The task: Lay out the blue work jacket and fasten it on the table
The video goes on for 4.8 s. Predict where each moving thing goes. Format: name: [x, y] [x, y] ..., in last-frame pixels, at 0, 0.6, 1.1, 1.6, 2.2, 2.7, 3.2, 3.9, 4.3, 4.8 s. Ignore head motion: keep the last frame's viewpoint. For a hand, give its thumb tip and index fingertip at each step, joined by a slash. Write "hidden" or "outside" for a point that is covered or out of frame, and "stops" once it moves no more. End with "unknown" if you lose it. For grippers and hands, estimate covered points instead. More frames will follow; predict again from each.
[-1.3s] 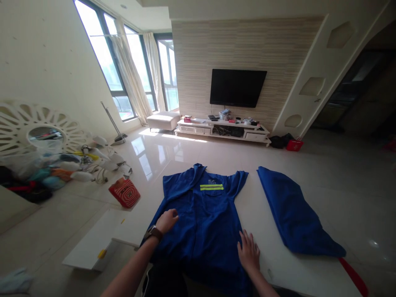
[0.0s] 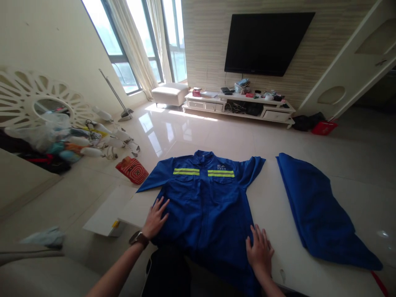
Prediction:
blue work jacket with reflective stripes: [203, 206] [205, 204] [210, 195] [209, 213] [210, 201] [213, 209] stops
left hand: [165, 211]/[166, 199] [190, 210]/[189, 188] [200, 197]/[198, 179] [189, 218]/[185, 202] [223, 220]/[223, 217] [220, 227]/[223, 241] [218, 232]/[216, 232] [224, 233]/[223, 235] stops
right hand: [250, 237]/[251, 227] [251, 237]/[252, 227] [251, 225]/[247, 214] [271, 249]/[265, 233] [224, 264]/[216, 243] [231, 229]/[228, 227] [227, 240]/[225, 232] [227, 239]/[221, 235] [230, 238]/[224, 237] [229, 238]/[225, 237]

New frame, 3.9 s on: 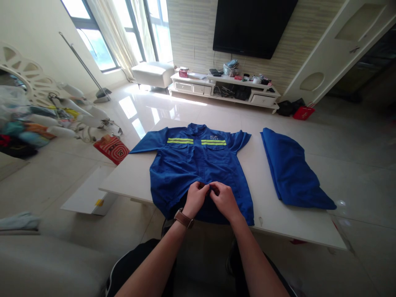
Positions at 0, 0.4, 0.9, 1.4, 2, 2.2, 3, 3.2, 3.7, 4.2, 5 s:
left hand: [209, 186]/[208, 188] [209, 187]/[208, 191] [209, 186]/[208, 190] [209, 186]/[207, 190] [209, 186]/[207, 190] [209, 186]/[208, 190] [209, 186]/[207, 190] [209, 186]/[207, 190] [199, 183]/[198, 195] [198, 213]/[200, 193] [191, 196]/[194, 184]
right hand: [212, 190]/[206, 187] [214, 189]/[209, 189] [213, 189]/[210, 189] [213, 189]/[209, 189] [213, 189]/[209, 190] [213, 189]/[209, 190] [213, 190]/[209, 190] [212, 190]/[209, 191] [213, 190]/[209, 190] [234, 179]/[231, 177] [217, 194]/[215, 189]

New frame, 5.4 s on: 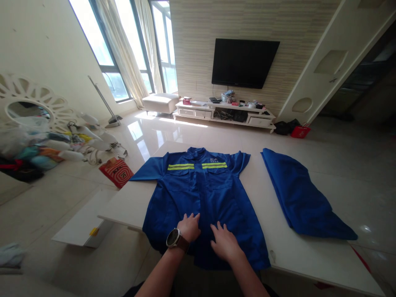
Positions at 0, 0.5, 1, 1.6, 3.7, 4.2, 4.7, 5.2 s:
blue work jacket with reflective stripes: [200, 200] [200, 203] [200, 209] [199, 209] [195, 207] [192, 207] stops
left hand: [199, 232]/[200, 214] [198, 223]/[196, 215] [199, 224]/[194, 212] [199, 224]/[195, 223] [210, 219]/[208, 215] [211, 221]/[209, 218] [216, 222]/[214, 220] [220, 227]/[218, 224]
right hand: [214, 242]/[211, 225] [213, 238]/[210, 226] [213, 239]/[213, 238] [213, 238]/[215, 240] [249, 176]/[249, 178] [226, 202]/[227, 202] [230, 186]/[231, 188] [318, 183]/[322, 185]

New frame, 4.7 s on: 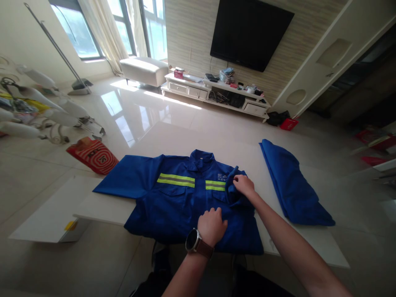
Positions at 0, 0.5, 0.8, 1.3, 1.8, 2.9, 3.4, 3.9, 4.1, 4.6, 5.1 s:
blue work jacket with reflective stripes: [195, 201] [195, 203] [195, 203] [191, 202] [191, 203] [193, 206] [197, 203] [204, 192] [207, 194] [210, 201] [208, 205]
left hand: [225, 221]/[221, 217] [230, 226]/[225, 222] [229, 228]/[224, 221] [228, 229]/[224, 223] [232, 230]/[227, 223] [231, 231]/[227, 226] [187, 221]/[183, 205] [202, 220]/[203, 197] [196, 264]/[205, 226] [184, 230]/[185, 232] outside/[149, 284]
right hand: [234, 179]/[234, 181] [325, 182]/[327, 184] [210, 182]/[212, 183] [201, 181]/[198, 177] [200, 182]/[198, 180] [242, 176]/[240, 172] [226, 220]/[229, 203] [225, 217]/[220, 195] [234, 260]/[222, 230] [278, 248]/[269, 246] outside

